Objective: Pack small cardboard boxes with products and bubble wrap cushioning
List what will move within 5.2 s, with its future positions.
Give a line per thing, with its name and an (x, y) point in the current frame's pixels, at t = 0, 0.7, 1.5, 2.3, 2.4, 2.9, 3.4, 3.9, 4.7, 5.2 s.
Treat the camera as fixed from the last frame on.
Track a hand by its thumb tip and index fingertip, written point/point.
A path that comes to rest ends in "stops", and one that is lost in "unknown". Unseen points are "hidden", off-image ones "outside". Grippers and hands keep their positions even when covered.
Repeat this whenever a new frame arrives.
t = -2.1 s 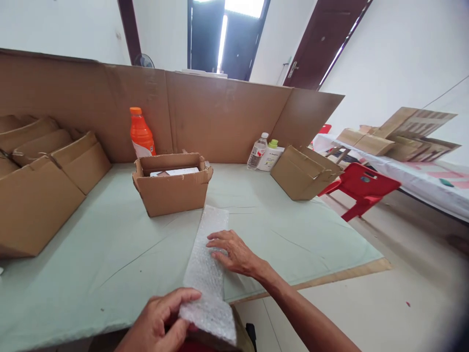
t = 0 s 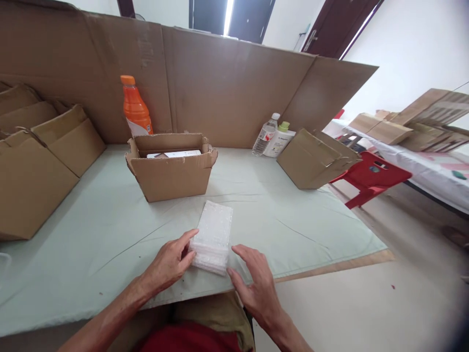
white bubble wrap sheet: (213, 238) (208, 246) (190, 256) (194, 247) (205, 219) (155, 140) (137, 147) hidden hidden (138, 157)
left hand: (193, 251)/(199, 232) (192, 251)/(198, 233) (189, 261)/(180, 233) (180, 258)/(193, 237) (151, 207)/(148, 193) (158, 198)/(146, 179) (157, 198)/(141, 177) (155, 198)/(138, 178) stops
right hand: (230, 268)/(227, 251) (222, 266)/(218, 251) (212, 259)/(211, 239) (208, 244)/(203, 244) (218, 211)/(214, 208) (158, 129)/(163, 130) (142, 146)/(139, 143) unknown

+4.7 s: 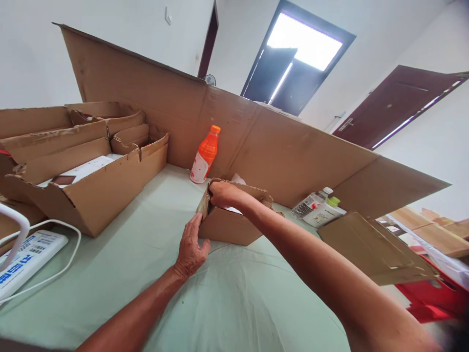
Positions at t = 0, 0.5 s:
right hand: (213, 203)/(209, 198) (224, 196)/(223, 203)

